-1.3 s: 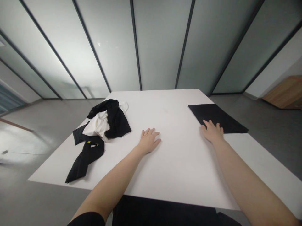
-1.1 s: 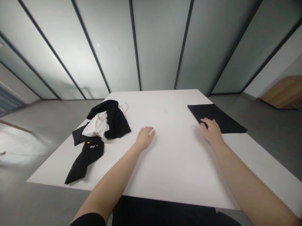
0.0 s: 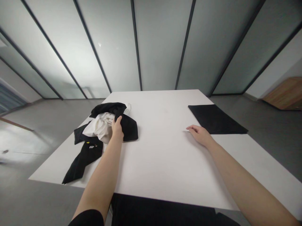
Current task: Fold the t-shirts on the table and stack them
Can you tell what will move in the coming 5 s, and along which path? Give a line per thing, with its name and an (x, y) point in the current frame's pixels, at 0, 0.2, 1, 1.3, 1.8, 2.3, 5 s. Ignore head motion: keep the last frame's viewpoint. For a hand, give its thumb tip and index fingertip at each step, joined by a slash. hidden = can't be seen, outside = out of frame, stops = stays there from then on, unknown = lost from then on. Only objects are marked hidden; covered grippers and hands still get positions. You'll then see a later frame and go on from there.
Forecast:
black t-shirt with pink lettering: (120, 119) (126, 122) (151, 141) (161, 148) (161, 151) (161, 149) (142, 133)
left hand: (121, 116)/(119, 115) (124, 118)/(127, 119) (139, 125)/(137, 122) (154, 129)/(155, 129) (161, 138)/(158, 130) (148, 122)/(147, 125) (128, 116)/(133, 115)
right hand: (189, 129)/(186, 131) (189, 129)/(186, 131) (188, 130)/(185, 131) (179, 132)/(176, 126) (170, 139)/(167, 136) (171, 139)/(169, 136) (184, 124)/(185, 123)

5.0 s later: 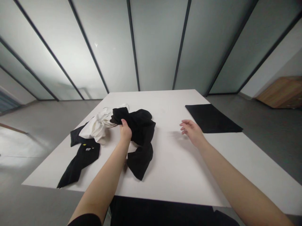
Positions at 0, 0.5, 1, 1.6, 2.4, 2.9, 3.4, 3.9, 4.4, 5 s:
black t-shirt with pink lettering: (140, 133) (152, 136) (152, 137) (152, 137) (162, 131) (164, 133) (159, 128) stops
left hand: (124, 117)/(130, 116) (145, 126)/(147, 123) unknown
right hand: (180, 124)/(182, 122) (173, 131)/(172, 128) (170, 146)/(164, 134) (180, 125)/(182, 121) (181, 130)/(185, 130) (174, 136)/(168, 128) (179, 129)/(177, 128) (192, 121)/(193, 116) (192, 124)/(188, 121) (187, 125)/(189, 119)

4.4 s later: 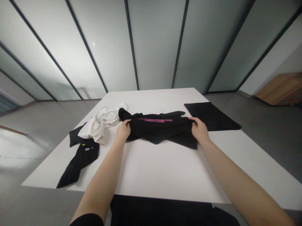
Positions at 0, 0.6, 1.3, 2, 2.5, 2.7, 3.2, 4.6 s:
black t-shirt with pink lettering: (159, 127) (158, 128) (158, 128) (159, 144) (159, 147) (160, 147) (160, 144) (160, 127)
left hand: (130, 124)/(132, 121) (129, 125)/(127, 123) (142, 128)/(143, 129) (134, 123)/(134, 121) (133, 128)/(130, 130) (132, 127)/(131, 128) (134, 127)/(134, 128) (128, 100)/(126, 98)
right hand: (192, 123)/(187, 119) (186, 124)/(189, 117) (179, 127)/(178, 127) (180, 126)/(180, 124) (180, 129)/(181, 128) (183, 131)/(185, 132) (187, 127)/(187, 126) (188, 97)/(185, 96)

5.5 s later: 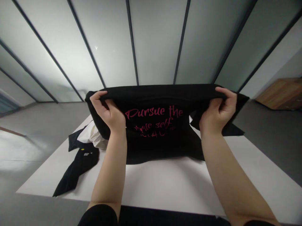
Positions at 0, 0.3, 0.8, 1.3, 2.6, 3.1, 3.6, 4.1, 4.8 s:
black t-shirt with pink lettering: (160, 124) (160, 131) (159, 143) (162, 156) (159, 138) (159, 141) (160, 142) (158, 139) (157, 137)
left hand: (109, 98)/(108, 93) (131, 110)/(133, 109) (140, 128)/(141, 129) (139, 125)/(136, 125) (151, 129)/(149, 124) (150, 132)/(147, 127) (128, 130)/(124, 131) (123, 125)/(122, 126) (135, 131)/(137, 130)
right hand: (219, 97)/(214, 89) (183, 109)/(179, 107) (173, 132)/(174, 130) (178, 130)/(177, 130) (163, 131)/(163, 125) (168, 133)/(169, 127) (190, 128)/(190, 126) (193, 127)/(192, 124) (186, 126)/(188, 124)

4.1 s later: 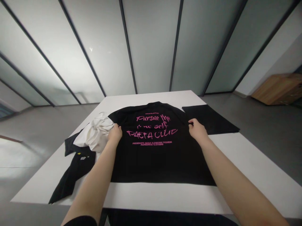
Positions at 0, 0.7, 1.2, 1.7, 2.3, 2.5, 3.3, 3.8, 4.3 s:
black t-shirt with pink lettering: (155, 139) (154, 138) (157, 146) (157, 147) (155, 148) (155, 149) (157, 160) stops
left hand: (120, 127)/(119, 128) (132, 132)/(133, 131) (132, 145)/(132, 138) (141, 133)/(138, 132) (139, 130)/(140, 128) (138, 132)/(138, 128) (139, 145)/(137, 138) (141, 149)/(139, 141) (144, 128)/(140, 125)
right hand: (189, 126)/(188, 123) (183, 125)/(184, 123) (188, 135)/(188, 134) (166, 129)/(167, 125) (158, 130)/(158, 128) (157, 133)/(157, 129) (161, 144)/(160, 137) (163, 147)/(162, 141) (157, 132)/(158, 126)

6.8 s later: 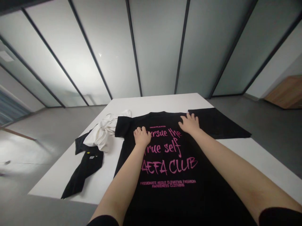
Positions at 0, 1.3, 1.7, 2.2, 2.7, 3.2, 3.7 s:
left hand: (147, 132)/(145, 131) (122, 124)/(121, 121) (126, 124)/(123, 124) (126, 124)/(123, 120) (144, 125)/(139, 120) (145, 120)/(144, 118) (144, 118)/(142, 116)
right hand: (179, 122)/(182, 117) (175, 128)/(176, 123) stops

